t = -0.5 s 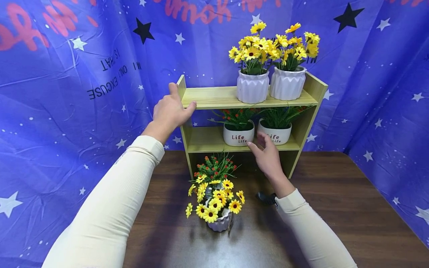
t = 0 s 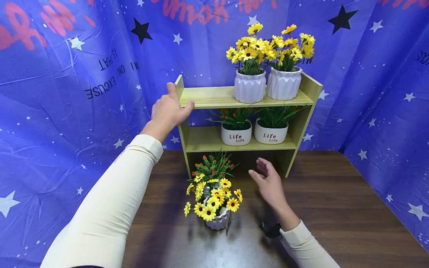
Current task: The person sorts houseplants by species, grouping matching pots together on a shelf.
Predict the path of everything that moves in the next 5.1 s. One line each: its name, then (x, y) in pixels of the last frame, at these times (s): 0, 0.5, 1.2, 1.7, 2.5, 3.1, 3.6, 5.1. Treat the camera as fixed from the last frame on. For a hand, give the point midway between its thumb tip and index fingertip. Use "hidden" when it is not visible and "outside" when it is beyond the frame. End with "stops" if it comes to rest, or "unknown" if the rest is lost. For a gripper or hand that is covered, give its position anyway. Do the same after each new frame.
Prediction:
yellow daisies in white ribbed pot: (214, 204) (214, 204) (215, 204) (212, 203) (208, 204) (208, 204) (210, 202) (231, 114)
right hand: (254, 165) (245, 192) (225, 213) (214, 218) (213, 209) (213, 209) (215, 208) (235, 123)

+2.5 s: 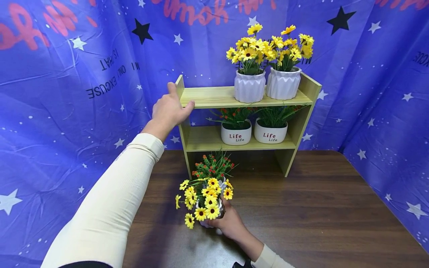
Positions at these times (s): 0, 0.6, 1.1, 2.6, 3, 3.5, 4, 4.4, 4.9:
yellow daisies in white ribbed pot: (208, 203) (208, 203) (210, 201) (231, 114) (224, 95) (215, 85) (212, 79) (209, 76) (209, 75)
right hand: (213, 208) (213, 208) (215, 207) (235, 122) (227, 103) (219, 94) (217, 86) (213, 83) (218, 81)

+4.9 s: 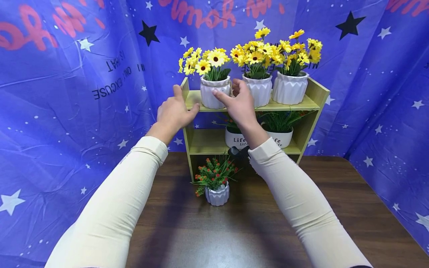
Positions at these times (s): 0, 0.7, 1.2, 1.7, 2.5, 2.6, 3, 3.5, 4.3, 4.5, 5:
orange-flowered plant in white ribbed pot: (217, 184) (217, 184) (217, 184) (217, 184) (218, 180) (218, 180) (217, 180) (216, 180) (216, 179) (216, 177) (214, 160)
right hand: (225, 84) (252, 143) (248, 177) (227, 189) (219, 187) (218, 186) (217, 187) (218, 188) (220, 187) (220, 184) (220, 167)

